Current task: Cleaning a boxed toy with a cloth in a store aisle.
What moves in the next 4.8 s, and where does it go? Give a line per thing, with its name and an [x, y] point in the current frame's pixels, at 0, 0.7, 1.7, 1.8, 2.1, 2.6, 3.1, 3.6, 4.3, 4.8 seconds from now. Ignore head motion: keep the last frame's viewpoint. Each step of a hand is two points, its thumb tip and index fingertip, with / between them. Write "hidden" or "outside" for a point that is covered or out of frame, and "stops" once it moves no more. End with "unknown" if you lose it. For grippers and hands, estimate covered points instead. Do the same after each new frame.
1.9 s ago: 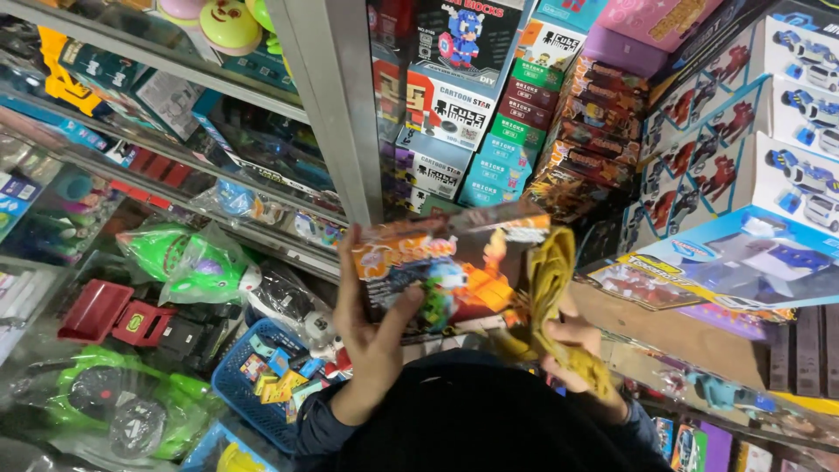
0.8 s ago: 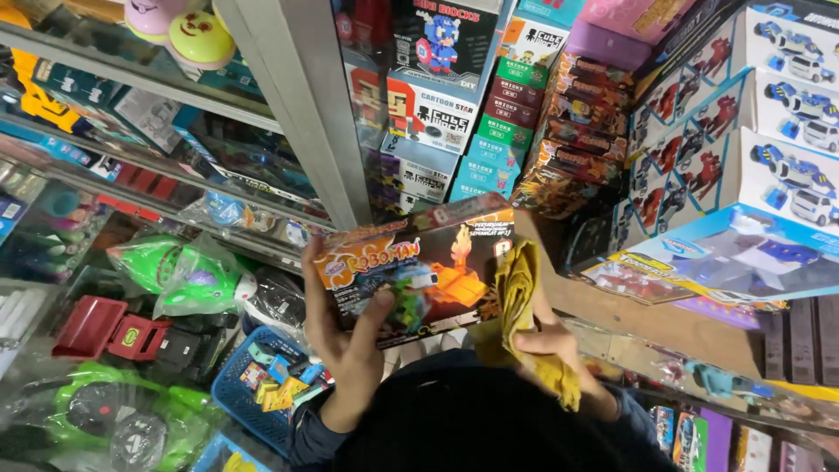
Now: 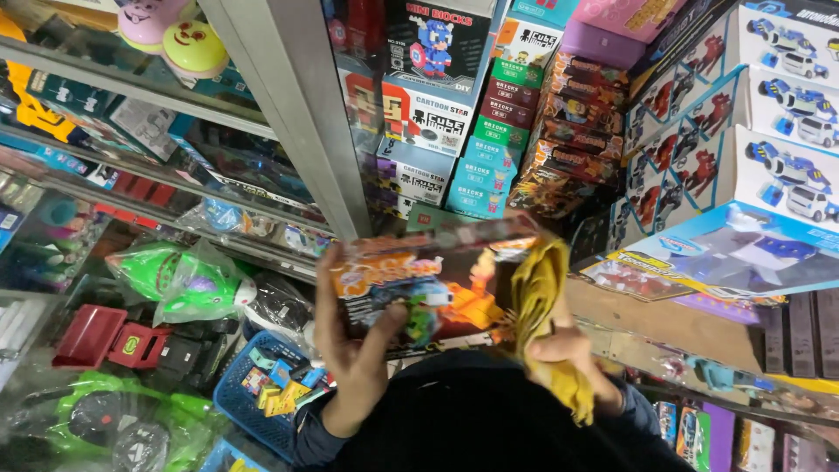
black and orange toy box: [437, 288] [458, 303] [487, 288] [456, 273] [454, 267] [457, 258] [489, 285] [450, 252] [476, 272] [488, 285]
yellow checked cloth: [544, 319] [563, 282] [579, 262] [535, 307] [529, 306] [530, 304] [563, 280] [526, 318] [546, 292] [569, 259]
left hand: [398, 307]/[340, 241] [424, 316]/[375, 250] [459, 337]/[405, 250] [452, 329]/[388, 244] [451, 323]/[385, 241] [450, 316]/[384, 231] [471, 334]/[419, 240] [449, 316]/[383, 222] [458, 327]/[404, 241] [470, 339]/[419, 249]
right hand: [531, 349]/[521, 261] [548, 342]/[540, 316] [525, 346]/[548, 313] [534, 325]/[576, 252] [525, 343]/[528, 247] [516, 351]/[524, 260] [546, 326]/[585, 220] [517, 382]/[505, 287] [512, 366]/[500, 280] [544, 314]/[559, 250]

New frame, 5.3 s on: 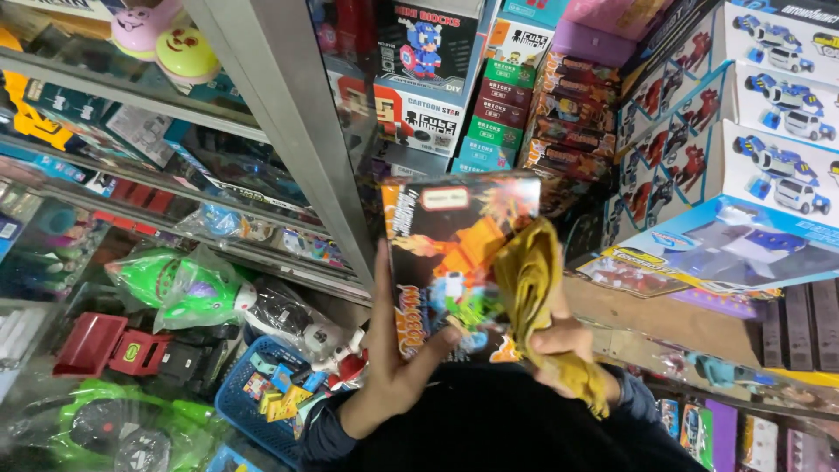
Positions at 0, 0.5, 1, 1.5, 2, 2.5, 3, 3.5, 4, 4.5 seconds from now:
black and orange toy box: [461, 267] [457, 271] [486, 287] [461, 268] [445, 262] [459, 256] [450, 304] [483, 307] [460, 290] [427, 274]
yellow checked cloth: [537, 302] [533, 291] [565, 270] [533, 292] [520, 301] [558, 297] [533, 300] [593, 256] [555, 281] [530, 315]
left hand: [451, 323]/[385, 244] [444, 323]/[379, 249] [468, 341]/[420, 250] [450, 326]/[390, 246] [443, 319]/[375, 238] [429, 318]/[391, 252] [416, 308]/[399, 218] [426, 315]/[395, 249] [407, 313]/[363, 254] [378, 299]/[329, 244]
right hand: [529, 367]/[539, 340] [541, 307]/[558, 263] [549, 320]/[547, 290] [551, 305]/[569, 279] [529, 351]/[533, 324] [532, 339]/[565, 318] [556, 346]/[547, 316] [569, 321]/[546, 300] [543, 345]/[545, 313] [541, 375]/[545, 342]

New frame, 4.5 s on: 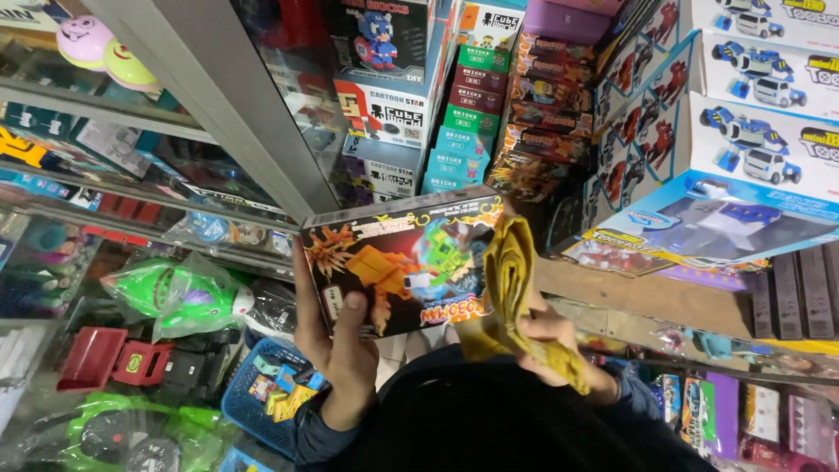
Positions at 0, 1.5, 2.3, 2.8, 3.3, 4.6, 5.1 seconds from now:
black and orange toy box: [406, 265] [446, 300] [378, 268] [432, 301] [433, 298] [415, 293] [403, 254]
yellow checked cloth: [514, 299] [554, 257] [499, 308] [463, 299] [460, 253] [462, 268] [461, 312]
left hand: [356, 294]/[304, 242] [389, 311]/[352, 254] [291, 292]/[316, 213] [355, 300]/[396, 245] [353, 271]/[395, 260] [341, 245]/[402, 210] [316, 213]/[364, 179]
right hand: [528, 358]/[530, 324] [530, 317]/[515, 287] [499, 336]/[489, 303] [467, 365]/[430, 333] [455, 320]/[425, 262] [479, 388]/[418, 313] [465, 363]/[415, 365]

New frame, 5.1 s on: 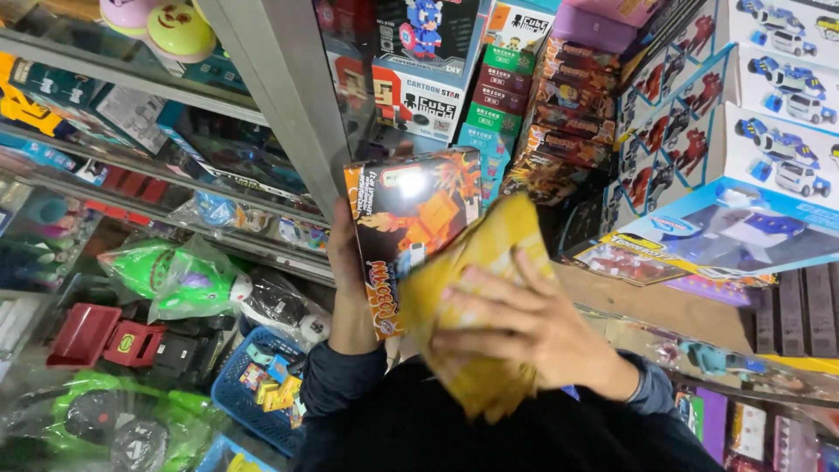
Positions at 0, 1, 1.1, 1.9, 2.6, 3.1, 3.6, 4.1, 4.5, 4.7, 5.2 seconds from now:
black and orange toy box: [422, 244] [449, 267] [456, 280] [430, 254] [453, 245] [461, 269] [449, 268] [433, 245] [453, 247] [465, 264] [446, 273]
yellow checked cloth: [480, 304] [459, 301] [484, 250] [491, 294] [459, 336] [478, 284] [511, 272] [505, 292] [466, 309] [467, 298] [517, 262]
left hand: [340, 196]/[388, 166] [384, 227]/[441, 217] [391, 242]/[428, 222] [345, 206]/[389, 177] [372, 193]/[440, 182] [410, 255]/[439, 235] [378, 208]/[429, 176] [348, 195]/[399, 153] [379, 206]/[434, 196] [396, 224]/[433, 210] [379, 220]/[428, 201]
right hand: [481, 356]/[432, 354] [466, 353]/[402, 326] [468, 361]/[407, 305] [497, 393]/[446, 340] [473, 380]/[411, 365] [469, 322]/[423, 273] [506, 366]/[467, 279] [504, 365]/[459, 319] [471, 353]/[412, 344] [468, 326]/[412, 299] [503, 347]/[473, 268]

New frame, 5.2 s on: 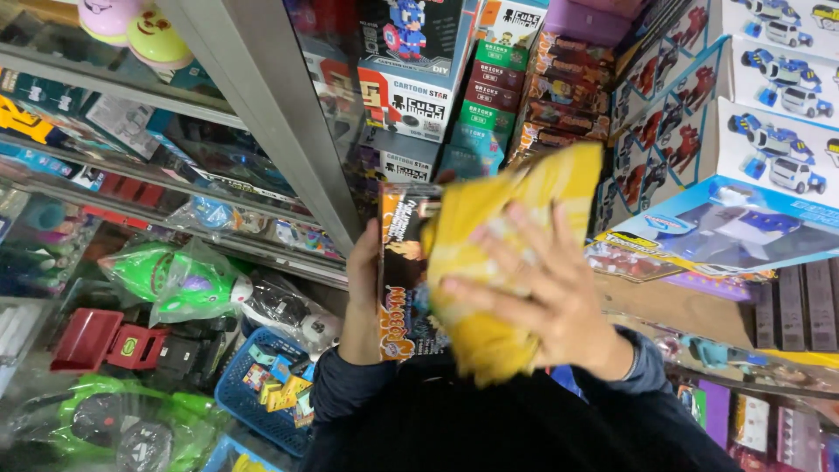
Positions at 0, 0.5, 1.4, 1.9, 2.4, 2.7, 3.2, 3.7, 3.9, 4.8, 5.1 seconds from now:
black and orange toy box: [440, 271] [429, 248] [452, 273] [443, 261] [450, 258] [457, 273] [440, 283] [441, 279] [482, 293] [451, 265] [442, 264]
yellow checked cloth: [509, 260] [491, 297] [481, 280] [482, 318] [483, 308] [479, 256] [505, 236] [516, 325] [558, 309] [492, 276] [481, 264]
left hand: [372, 220]/[421, 200] [346, 200]/[392, 166] [384, 228]/[440, 218] [363, 211]/[417, 178] [367, 212]/[417, 182] [403, 230]/[442, 213] [407, 229]/[452, 220] [353, 230]/[436, 206] [421, 260]/[397, 214] [379, 288]/[371, 210] [367, 289]/[358, 215]
right hand: [496, 345]/[465, 266] [486, 369]/[442, 311] [465, 373]/[435, 280] [489, 370]/[446, 317] [488, 351]/[437, 317] [457, 348]/[421, 269] [468, 330]/[440, 255] [501, 368]/[497, 359] [577, 370]/[562, 343] [479, 299]/[437, 280] [470, 311]/[421, 294]

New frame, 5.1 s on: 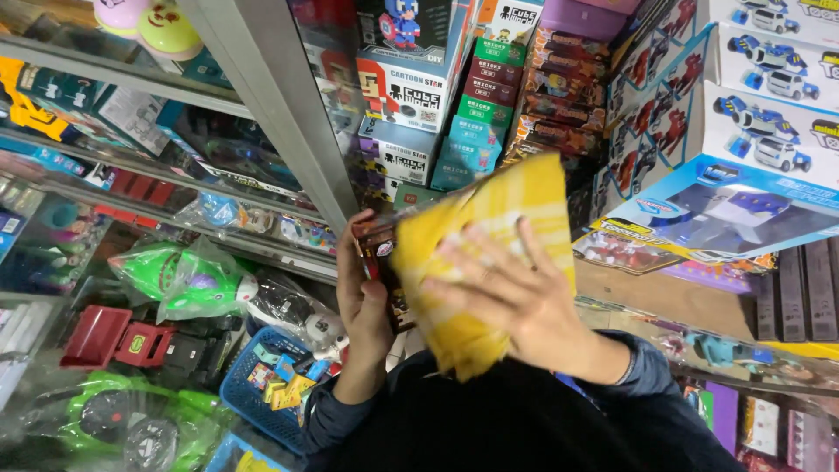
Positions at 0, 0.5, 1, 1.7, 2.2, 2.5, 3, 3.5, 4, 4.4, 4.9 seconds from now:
black and orange toy box: [443, 262] [439, 258] [441, 255] [438, 253] [429, 240] [429, 238] [432, 252] [444, 257] [438, 249] [410, 240] [433, 253]
yellow checked cloth: [482, 262] [448, 262] [437, 282] [446, 294] [460, 294] [457, 304] [486, 275] [445, 276] [443, 301] [520, 260] [524, 223]
left hand: [369, 288]/[359, 215] [353, 252]/[379, 212] [380, 249]/[364, 211] [331, 246]/[355, 207] [322, 252]/[336, 205] [322, 250]/[334, 205] [328, 257]/[347, 211] [384, 255]/[373, 215] [328, 244]/[350, 204] [300, 245]/[323, 200] [333, 235]/[360, 204]
right hand: [472, 309]/[423, 292] [441, 312]/[384, 294] [444, 330]/[385, 316] [443, 319]/[391, 303] [441, 309]/[412, 297] [443, 322]/[400, 327] [477, 309]/[428, 301] [442, 301]/[391, 289] [445, 340]/[391, 326] [501, 297]/[459, 283] [501, 270]/[464, 237]

